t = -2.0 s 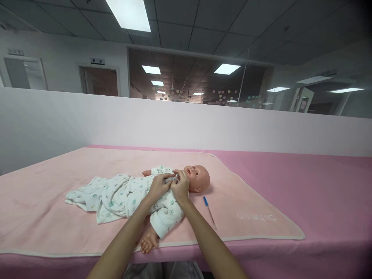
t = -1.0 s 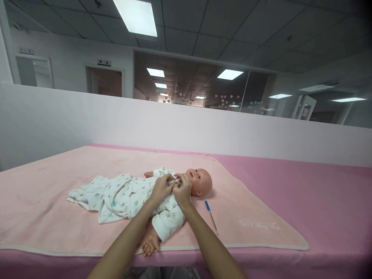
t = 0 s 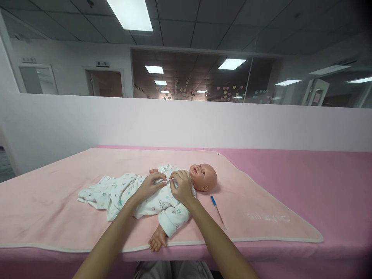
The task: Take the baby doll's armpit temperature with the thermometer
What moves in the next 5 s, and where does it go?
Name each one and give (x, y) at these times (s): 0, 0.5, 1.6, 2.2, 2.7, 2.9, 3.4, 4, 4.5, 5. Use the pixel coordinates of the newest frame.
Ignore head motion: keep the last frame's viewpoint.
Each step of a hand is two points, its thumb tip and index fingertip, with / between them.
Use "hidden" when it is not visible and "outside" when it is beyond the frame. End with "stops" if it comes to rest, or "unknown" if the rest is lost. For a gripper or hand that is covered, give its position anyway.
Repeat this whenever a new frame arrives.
left hand: (167, 183)/(168, 182) (167, 181)/(168, 183) (167, 182)/(167, 182) (157, 174)/(153, 187) (156, 176)/(152, 189) (154, 189)/(153, 192) (153, 183)/(154, 185) (154, 185)/(156, 186) (151, 186)/(152, 187) (171, 166)/(174, 164)
right hand: (172, 182)/(170, 181) (171, 183)/(167, 182) (171, 182)/(170, 184) (173, 180)/(171, 182) (173, 180)/(171, 182) (173, 180)/(171, 181) (174, 179)/(172, 180) (174, 179)/(172, 181) (174, 180)/(171, 180) (224, 215)/(225, 214)

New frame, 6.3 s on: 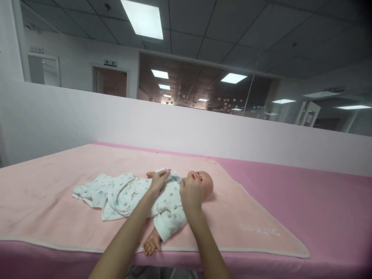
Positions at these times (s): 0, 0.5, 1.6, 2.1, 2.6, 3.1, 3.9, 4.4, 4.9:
left hand: (171, 172)/(172, 171) (172, 171)/(173, 173) (160, 177)/(156, 173) (160, 178)/(159, 174) stops
right hand: (185, 181)/(181, 186) (179, 179)/(177, 177) (179, 180)/(173, 174) (186, 180)/(180, 177) (211, 173)/(208, 175) (207, 176)/(204, 174) (208, 177)/(203, 175) (211, 179)/(206, 171) (210, 179)/(204, 176)

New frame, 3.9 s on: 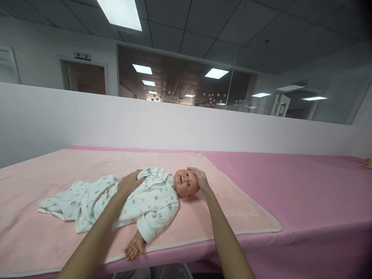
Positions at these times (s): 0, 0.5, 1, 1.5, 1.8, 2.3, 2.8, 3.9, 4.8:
thermometer with blue end: hidden hidden hidden hidden hidden hidden hidden (164, 169) (142, 169)
left hand: (145, 177)/(144, 172) (146, 177)/(144, 172) (145, 177)/(144, 171) (145, 177)/(144, 171) (145, 177)/(144, 171) (144, 175)/(140, 172) (143, 175)/(140, 172) (131, 167)/(134, 162) (130, 171)/(132, 163)
right hand: (193, 171)/(188, 169) (196, 172)/(191, 165) (194, 172)/(189, 170) (193, 172)/(189, 171) (195, 171)/(189, 168) (174, 181)/(170, 180) (161, 176)/(156, 173) (170, 163)/(167, 161) (158, 173)/(151, 170)

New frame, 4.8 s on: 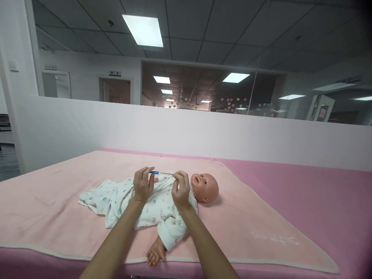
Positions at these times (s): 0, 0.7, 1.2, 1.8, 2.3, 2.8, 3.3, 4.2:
thermometer with blue end: (163, 174) (165, 172) (164, 174) (233, 226) (226, 225) stops
left hand: (152, 175)/(154, 167) (153, 173)/(154, 168) (154, 174)/(155, 172) (168, 176)/(171, 174) (181, 182)/(183, 182) (174, 175)/(178, 175) (177, 184)/(183, 182) (180, 183)/(183, 181)
right hand: (178, 180)/(172, 176) (177, 181)/(170, 176) (178, 180)/(171, 177) (246, 232)/(247, 231) (199, 198)/(192, 194) (182, 187)/(178, 188) (185, 189)/(180, 188) (186, 187)/(181, 185)

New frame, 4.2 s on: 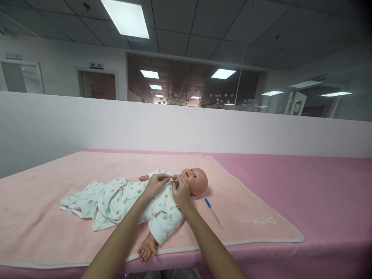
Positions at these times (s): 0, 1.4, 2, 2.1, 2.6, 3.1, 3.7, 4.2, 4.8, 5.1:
left hand: (170, 179)/(173, 177) (170, 182)/(174, 180) (169, 182)/(172, 184) (168, 182)/(171, 184) (168, 185)/(171, 184) (171, 185)/(173, 182) (171, 184)/(171, 184) (170, 185)/(171, 184) (155, 184)/(160, 185) (156, 188)/(161, 184)
right hand: (176, 182)/(172, 180) (176, 183)/(171, 182) (176, 184)/(172, 184) (176, 184)/(171, 184) (174, 182)/(172, 186) (176, 181)/(172, 179) (176, 181)/(172, 180) (176, 181)/(172, 180) (165, 184)/(163, 185) (165, 182)/(164, 184)

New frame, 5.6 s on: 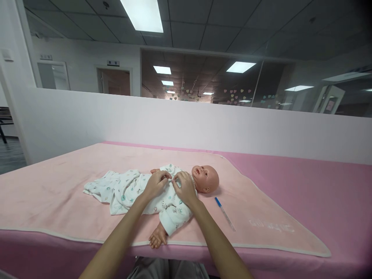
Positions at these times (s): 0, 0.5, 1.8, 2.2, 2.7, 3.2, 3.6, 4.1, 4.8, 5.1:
left hand: (167, 179)/(171, 180) (168, 182)/(172, 179) (167, 184)/(171, 180) (168, 182)/(171, 179) (167, 182)/(167, 181) (154, 192)/(162, 183) (154, 191)/(159, 184) (154, 190)/(159, 183) stops
right hand: (174, 180)/(174, 181) (174, 180)/(173, 181) (173, 179)/(172, 181) (173, 178)/(173, 180) (174, 179)/(174, 181) (166, 182)/(164, 182) (161, 184)/(160, 186) stops

